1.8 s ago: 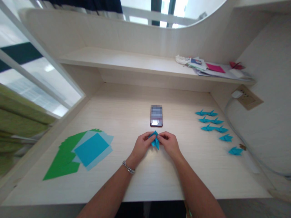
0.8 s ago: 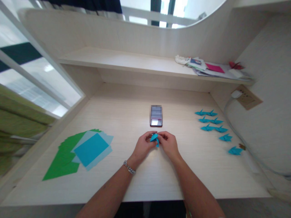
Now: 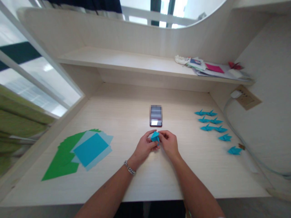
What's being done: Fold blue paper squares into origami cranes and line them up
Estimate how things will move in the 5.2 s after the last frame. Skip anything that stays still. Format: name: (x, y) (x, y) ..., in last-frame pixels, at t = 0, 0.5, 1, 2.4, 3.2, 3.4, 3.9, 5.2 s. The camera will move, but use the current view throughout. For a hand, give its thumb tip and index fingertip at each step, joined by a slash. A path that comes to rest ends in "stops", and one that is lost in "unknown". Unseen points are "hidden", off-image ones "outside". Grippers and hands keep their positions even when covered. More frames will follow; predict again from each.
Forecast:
left hand: (160, 143)/(157, 131) (159, 147)/(158, 132) (160, 143)/(159, 133) (156, 138)/(155, 135) (155, 137)/(155, 135) (155, 136)/(155, 134) (156, 137)/(156, 135) (157, 138)/(154, 139)
right hand: (159, 134)/(158, 133) (159, 134)/(158, 133) (159, 135)/(158, 133) (157, 137)/(156, 137) (156, 138)/(157, 137) (158, 135)/(158, 135) (157, 137)/(157, 137) (156, 138)/(153, 139)

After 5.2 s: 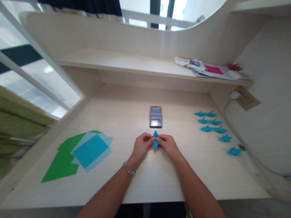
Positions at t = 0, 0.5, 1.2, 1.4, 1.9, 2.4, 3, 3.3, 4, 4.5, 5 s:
partly folded blue origami paper: (156, 140) (157, 140) (156, 144) (155, 144) (155, 145) (155, 146) (156, 147) (155, 148) (155, 149) (155, 147) (155, 145)
left hand: (156, 139)/(153, 140) (156, 139)/(155, 139) (155, 138)/(156, 139) (154, 137)/(156, 140) (155, 138)/(155, 140) (153, 140)/(154, 142) (154, 139)/(155, 141) (154, 140)/(154, 141) (153, 139)/(153, 141) (150, 134)/(150, 138) (154, 136)/(154, 139)
right hand: (156, 139)/(153, 140) (156, 139)/(155, 140) (154, 141)/(153, 145) (155, 142)/(154, 146) (154, 142)/(155, 148) (153, 143)/(155, 149) (153, 144)/(155, 149) (153, 145)/(156, 150) (152, 145)/(156, 151) (153, 144)/(157, 151) (154, 142)/(155, 147)

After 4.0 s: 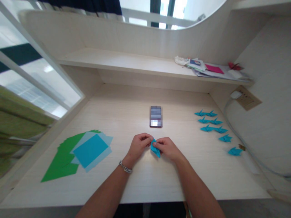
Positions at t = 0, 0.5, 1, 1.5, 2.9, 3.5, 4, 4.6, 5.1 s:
partly folded blue origami paper: (155, 148) (156, 147) (155, 144) (157, 141) (159, 136) (160, 135) (157, 141) stops
left hand: (153, 139)/(153, 141) (150, 134)/(150, 138) (154, 136)/(154, 139) (156, 139)/(153, 138) (159, 142)/(155, 139) (160, 145)/(159, 148) (156, 140)/(154, 138) stops
right hand: (152, 145)/(156, 151) (153, 144)/(157, 150) (154, 142)/(155, 146) (156, 140)/(154, 139) (159, 136)/(158, 134) (160, 134)/(159, 134) (156, 139)/(157, 138) stops

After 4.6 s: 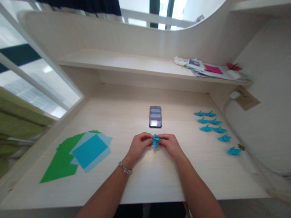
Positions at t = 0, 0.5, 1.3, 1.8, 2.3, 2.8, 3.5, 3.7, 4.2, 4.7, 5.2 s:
left hand: (154, 140)/(154, 138) (154, 140)/(154, 139) (159, 142)/(157, 144) (159, 142)/(159, 145) (155, 137)/(154, 139) (157, 141)/(156, 138) (155, 140)/(154, 138) (152, 136)/(150, 132) (153, 138)/(152, 137) stops
right hand: (158, 140)/(155, 136) (158, 139)/(156, 136) (157, 138)/(162, 134) (158, 137)/(160, 133) (156, 137)/(157, 140) (157, 136)/(158, 138) (157, 137)/(158, 139) (156, 138)/(156, 139) (154, 140)/(154, 136) stops

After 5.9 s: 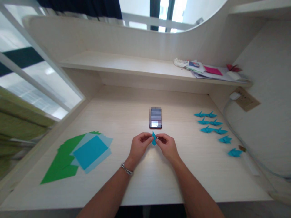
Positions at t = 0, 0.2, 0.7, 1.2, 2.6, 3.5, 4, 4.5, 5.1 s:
partly folded blue origami paper: (154, 139) (155, 139) (155, 139) (155, 141) (155, 145) (157, 147) (155, 144) (155, 140) (156, 135)
left hand: (154, 138)/(153, 136) (155, 140)/(154, 138) (156, 143)/(156, 141) (155, 140)/(154, 138) (156, 141)/(152, 138) (158, 144)/(154, 137) (155, 140)/(153, 135) (156, 140)/(156, 138) (156, 140)/(153, 135)
right hand: (156, 140)/(155, 137) (157, 139)/(156, 136) (158, 138)/(157, 136) (156, 140)/(156, 136) (157, 139)/(159, 135) (157, 139)/(159, 132) (155, 140)/(156, 141) (157, 139)/(156, 140) (158, 138)/(159, 133)

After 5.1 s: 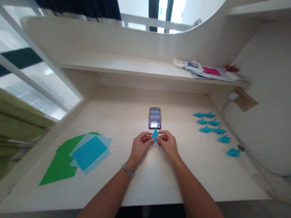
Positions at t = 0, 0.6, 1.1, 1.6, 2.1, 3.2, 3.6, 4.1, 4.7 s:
right hand: (157, 138)/(158, 134) (155, 140)/(157, 138) (158, 137)/(156, 140) (155, 142)/(158, 138) (157, 139)/(158, 136) (157, 137)/(157, 136) (157, 138)/(158, 135) (158, 137)/(159, 137) (155, 141)/(158, 138)

